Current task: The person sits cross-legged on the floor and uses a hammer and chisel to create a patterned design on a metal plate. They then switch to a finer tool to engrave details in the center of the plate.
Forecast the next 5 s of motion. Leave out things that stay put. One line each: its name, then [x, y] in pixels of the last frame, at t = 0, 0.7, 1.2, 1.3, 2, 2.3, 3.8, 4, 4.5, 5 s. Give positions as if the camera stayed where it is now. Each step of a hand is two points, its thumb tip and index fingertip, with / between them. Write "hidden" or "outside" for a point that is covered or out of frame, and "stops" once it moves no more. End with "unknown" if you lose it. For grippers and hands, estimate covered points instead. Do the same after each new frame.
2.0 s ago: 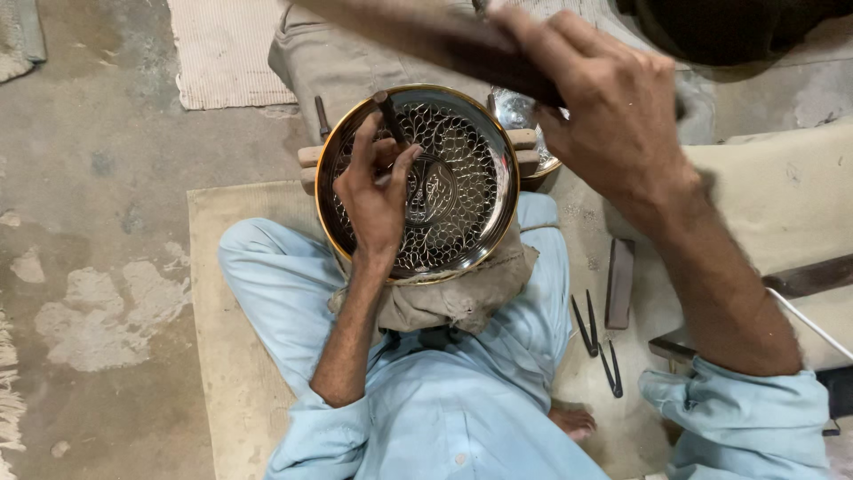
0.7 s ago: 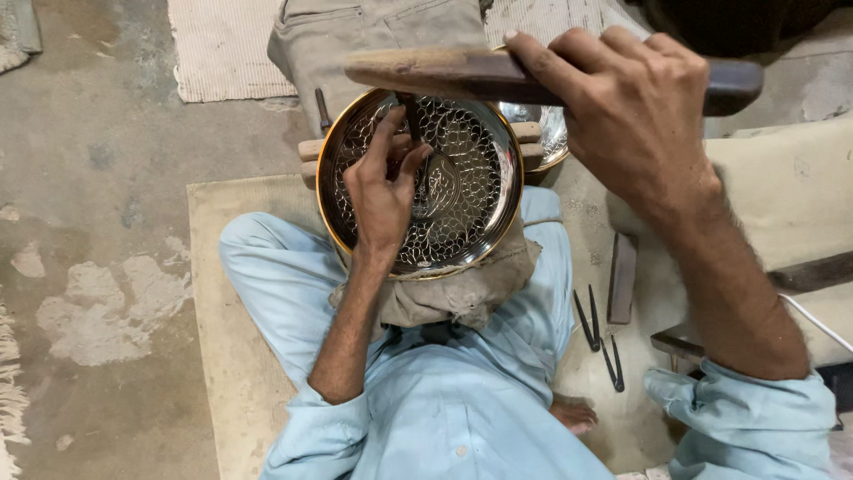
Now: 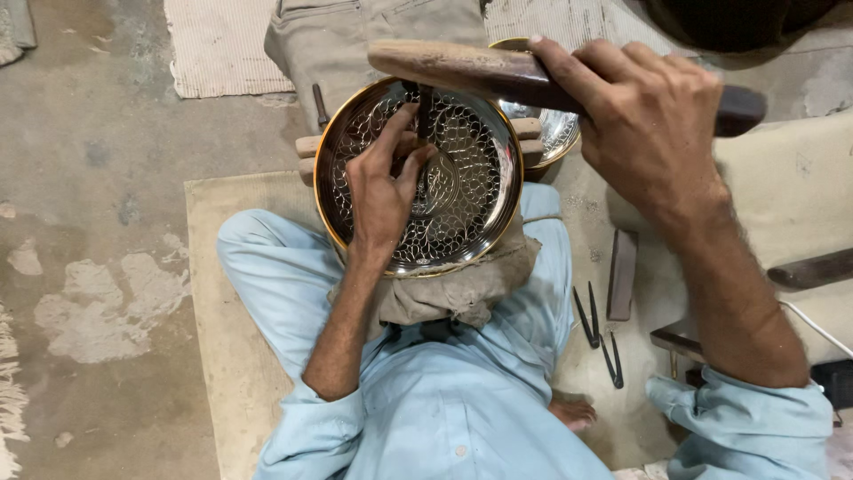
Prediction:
long wooden mallet stick: [560, 84] [608, 98] [577, 149] [565, 157] [635, 111] [570, 152] [586, 143] [569, 148] [632, 121] [627, 119]
dark metal chisel: [424, 120] [437, 108] [485, 117] [487, 119] [488, 127] [491, 134] [490, 137] [485, 138] [481, 139] [478, 137]
left hand: [425, 145]/[418, 103] [436, 135]/[428, 83] [462, 146]/[486, 98] [467, 149]/[492, 103] [469, 152]/[494, 108] [468, 155]/[499, 111] [464, 160]/[498, 116] [460, 160]/[492, 118] [460, 163]/[492, 119] [456, 158]/[486, 113]
right hand: [578, 90]/[546, 54] [610, 177]/[646, 107] [589, 200]/[605, 172] [590, 200]/[596, 169] [621, 178]/[636, 143] [615, 203]/[613, 166] [592, 191]/[606, 167] [597, 188]/[599, 160] [582, 181]/[609, 153] [589, 173]/[614, 145]

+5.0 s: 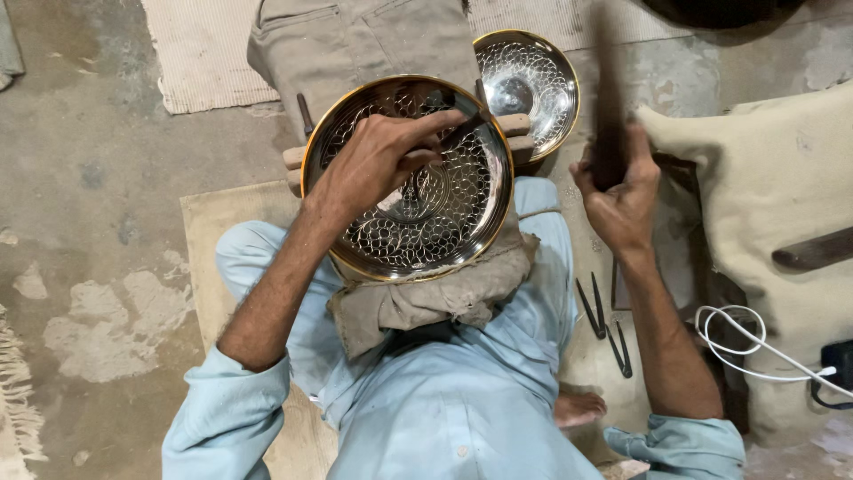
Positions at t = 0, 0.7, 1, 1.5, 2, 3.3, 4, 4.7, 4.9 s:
long wooden mallet stick: [609, 107] [575, 98] [578, 103] [574, 128] [571, 130] [530, 59] [545, 61] [564, 69] [575, 83]
dark metal chisel: [456, 136] [448, 131] [450, 134] [454, 137] [447, 137] [407, 118] [404, 117] [432, 112] [444, 113]
left hand: [436, 159]/[462, 111] [432, 158]/[453, 109] [431, 161]/[455, 115] [433, 163]/[457, 112] [433, 165]/[450, 115] [415, 147]/[396, 96] [416, 138]/[395, 89] [429, 143]/[433, 93] [426, 144]/[442, 94]
right hand: [575, 164]/[597, 134] [568, 165]/[587, 129] [572, 162]/[577, 129] [571, 166]/[579, 129] [576, 169]/[578, 120] [569, 128]/[573, 55] [573, 77]/[537, 23] [618, 108]/[584, 34] [626, 113]/[600, 46]

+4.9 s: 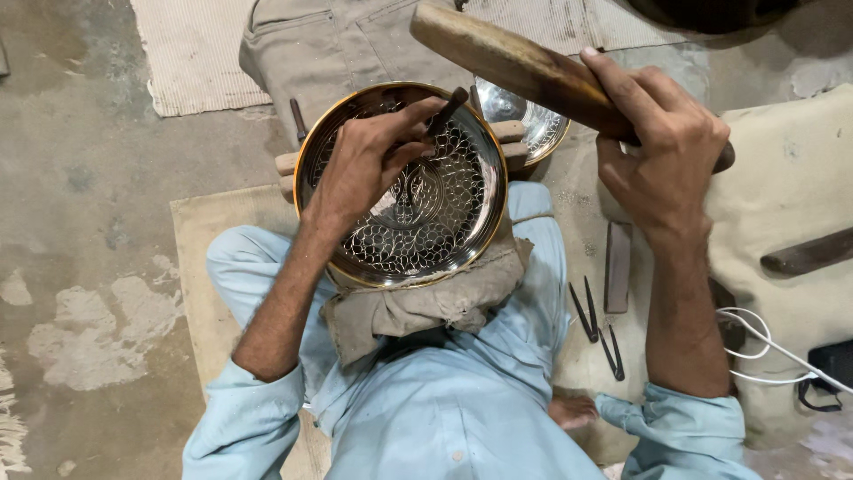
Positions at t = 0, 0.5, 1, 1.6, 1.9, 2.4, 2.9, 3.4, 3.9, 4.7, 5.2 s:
long wooden mallet stick: [570, 91] [605, 76] [604, 87] [560, 87] [549, 67] [555, 72] [556, 75] [592, 98] [573, 265] hidden hidden
dark metal chisel: [441, 119] [446, 118] [444, 121] [398, 106] [398, 114] [398, 113] [397, 111] [275, 117] [280, 147] [302, 153] [256, 108]
gold-rimmed plate with engraved center: [401, 184] [401, 184] [401, 184] [401, 184] [401, 184] [401, 184] [401, 184] [401, 184] [410, 190] [418, 192] [447, 222]
left hand: [424, 149]/[440, 100] [431, 146]/[448, 95] [431, 147]/[449, 95] [404, 130]/[391, 82] [409, 139]/[385, 90] [400, 133]/[390, 90] [403, 138]/[383, 88] [310, 127]/[267, 107] [305, 131]/[306, 119] [330, 119]/[329, 113] [381, 185]/[363, 172]
right hand: [620, 120]/[594, 55] [588, 128]/[606, 81] [572, 143]/[606, 82] [585, 146]/[595, 84] [589, 110]/[588, 44] [591, 86]/[546, 48] [572, 82]/[538, 46] [597, 159]/[618, 110] [560, 277]/[577, 259] [545, 131]/[559, 121] [537, 125]/[548, 128]

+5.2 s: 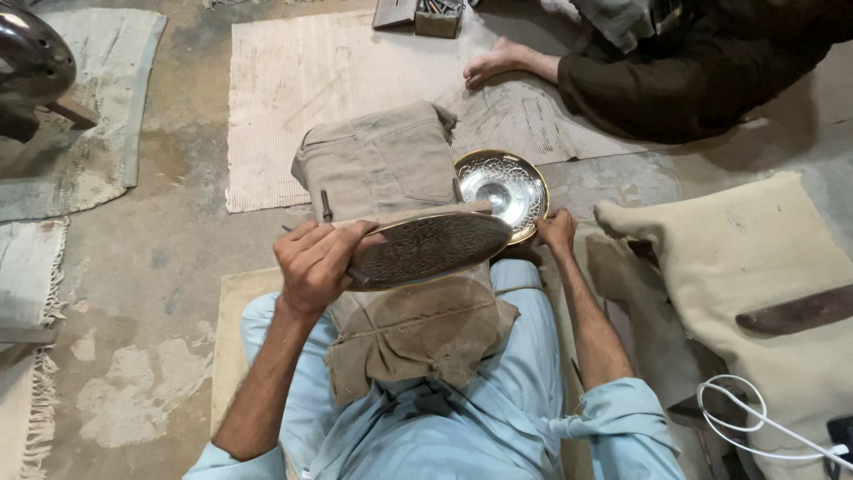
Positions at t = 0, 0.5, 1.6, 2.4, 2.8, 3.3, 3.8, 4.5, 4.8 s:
dark metal chisel: [297, 189] [272, 164] [338, 271] [319, 303] [310, 317] [297, 304] [421, 327] [456, 210] [449, 203]
gold-rimmed plate with engraved center: [420, 248] [366, 163] [377, 125] stops
gold-rimmed plate with plain center: [496, 195] [526, 235] [469, 248] [422, 306] [406, 249] [400, 243] [400, 243] [406, 239] [406, 236]
left hand: [380, 235]/[367, 224] [281, 137]/[292, 163] [366, 261]/[365, 237] [334, 317]/[348, 293] [345, 307]/[343, 305] [323, 290]/[321, 277] [418, 324]/[410, 278] [335, 271]/[323, 251] [333, 270]/[321, 251]
right hand: [530, 211]/[541, 213] [570, 220]/[582, 209] [585, 256]/[599, 237] [516, 289]/[511, 282] [493, 216]/[489, 191] [488, 203]/[487, 178] [425, 344]/[417, 326] [437, 226]/[434, 214] [426, 215]/[424, 203]

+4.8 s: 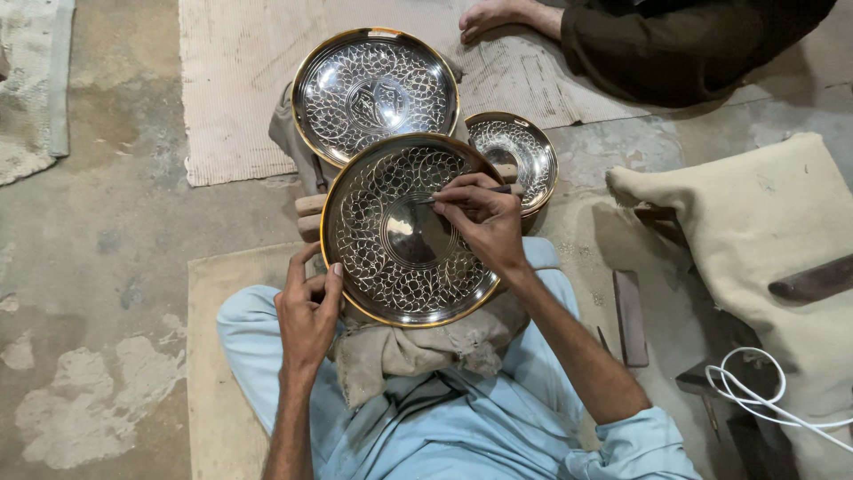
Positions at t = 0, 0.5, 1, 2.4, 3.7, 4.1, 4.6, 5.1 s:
dark metal chisel: [467, 195] [465, 195] [462, 193] [461, 191] [460, 205] [460, 206] stops
left hand: [337, 267]/[321, 245] [355, 248]/[336, 221] [351, 247]/[331, 219] [349, 250]/[327, 220] stops

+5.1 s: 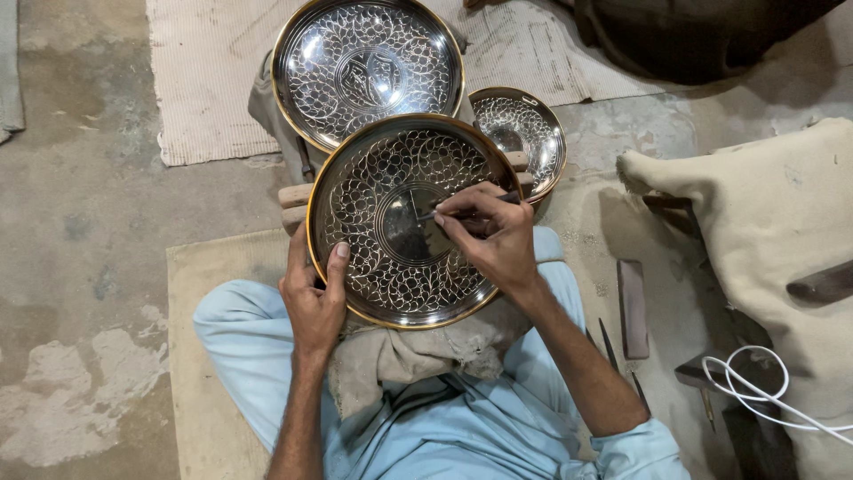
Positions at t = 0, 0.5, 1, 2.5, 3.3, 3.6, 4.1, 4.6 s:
dark metal chisel: [469, 208] [470, 217] [469, 218] [472, 240] [522, 209] [477, 203] [464, 196] [459, 187]
left hand: [340, 245]/[314, 213] [341, 247]/[314, 214] [341, 247]/[314, 214] [339, 247]/[313, 215] [354, 235]/[330, 210] [359, 235]/[334, 208] stops
right hand: [441, 216]/[441, 206] [443, 225]/[443, 215] [442, 227]/[442, 216] [446, 252]/[442, 243] [492, 210]/[490, 200] [445, 209]/[447, 196] [439, 203]/[437, 191] [424, 204]/[416, 196]

